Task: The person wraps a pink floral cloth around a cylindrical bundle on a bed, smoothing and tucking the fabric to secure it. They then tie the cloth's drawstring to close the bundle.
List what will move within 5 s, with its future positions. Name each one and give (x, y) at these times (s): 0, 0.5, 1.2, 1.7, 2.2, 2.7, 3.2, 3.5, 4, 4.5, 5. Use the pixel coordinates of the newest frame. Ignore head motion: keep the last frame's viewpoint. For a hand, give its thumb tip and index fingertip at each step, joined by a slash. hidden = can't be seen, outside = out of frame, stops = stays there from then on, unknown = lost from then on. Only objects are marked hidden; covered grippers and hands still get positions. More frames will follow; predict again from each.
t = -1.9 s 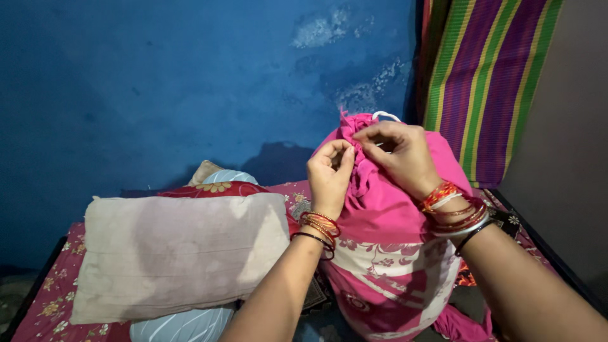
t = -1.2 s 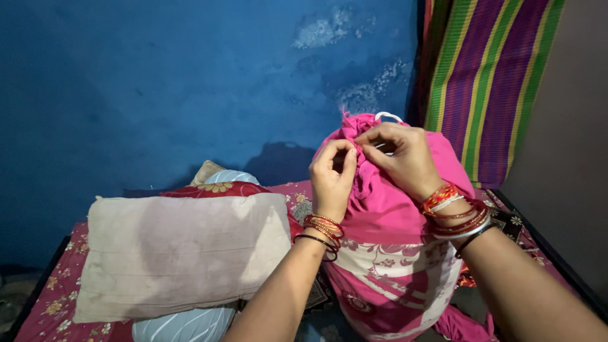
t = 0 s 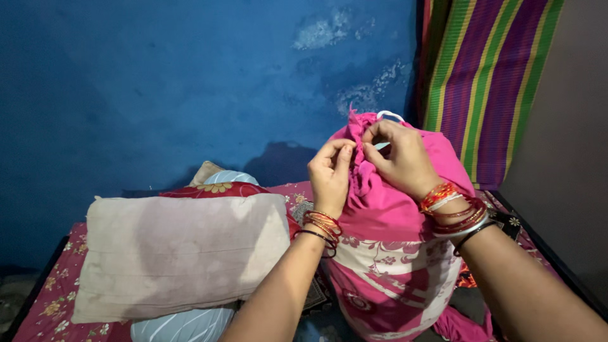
right hand: (364, 146)/(368, 140) (367, 144)/(367, 140) (364, 152)/(367, 152) (368, 140)/(367, 136) (365, 144)/(366, 138) (364, 145)/(364, 140) (362, 145)/(367, 141) (361, 146)/(364, 143) (361, 141)/(363, 137) (359, 145)/(364, 141) (357, 146)/(355, 137)

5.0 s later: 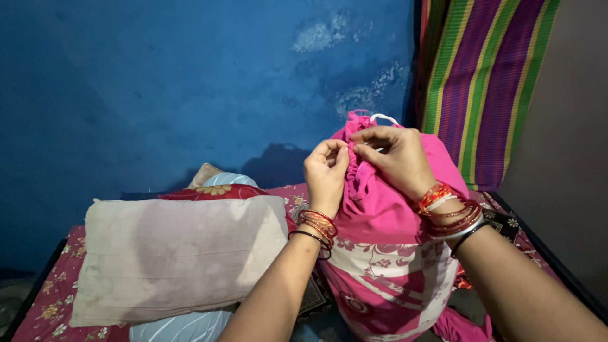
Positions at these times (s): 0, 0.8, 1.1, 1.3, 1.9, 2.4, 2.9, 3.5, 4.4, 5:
pink floral cloth-covered bundle: (387, 229) (388, 227) (391, 228) (392, 228) (390, 229) (391, 228) (390, 230) (385, 234) (373, 237) (369, 238)
white drawstring: (383, 116) (383, 116) (383, 116) (383, 116) (383, 116) (355, 141) (358, 143) (361, 117) (350, 125) (329, 115)
left hand: (346, 148)/(348, 148) (351, 151)/(351, 149) (346, 146)/(348, 143) (346, 147)/(350, 144) (347, 148)/(352, 146) (347, 146)/(353, 144) (354, 151)/(354, 148) (353, 154)/(354, 153) (340, 153)/(332, 163) (328, 125)/(327, 132)
right hand: (357, 147)/(354, 138) (359, 146)/(361, 143) (361, 147)/(363, 144) (361, 147)/(363, 138) (358, 153)/(361, 147) (363, 138)/(365, 124) (359, 143)/(363, 131) (364, 113)/(372, 103) (354, 119)/(366, 113) (362, 115)/(369, 108)

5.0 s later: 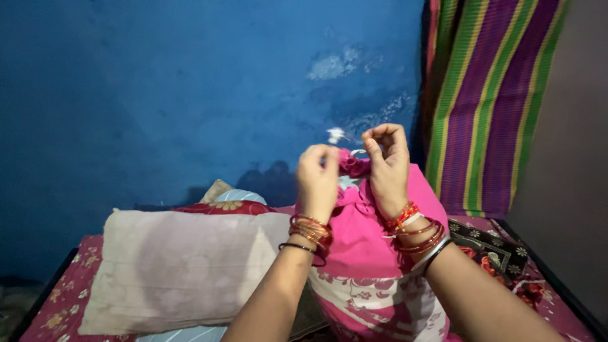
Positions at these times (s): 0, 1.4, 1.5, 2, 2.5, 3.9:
pink floral cloth-covered bundle: (371, 255) (393, 250) (394, 251) (382, 243) (389, 249) (385, 255)
white drawstring: (336, 136) (359, 103) (354, 98) (316, 112) (333, 105) (319, 132)
left hand: (336, 146)/(334, 152) (349, 113)/(359, 113) (347, 109)/(357, 108) (311, 108)/(319, 106) (324, 100)/(336, 98) (296, 104)/(303, 103)
right hand: (367, 139)/(374, 133) (403, 104)/(394, 105) (382, 133)/(380, 127) (384, 166)/(390, 165) (362, 144)/(369, 148) (354, 185)/(368, 188)

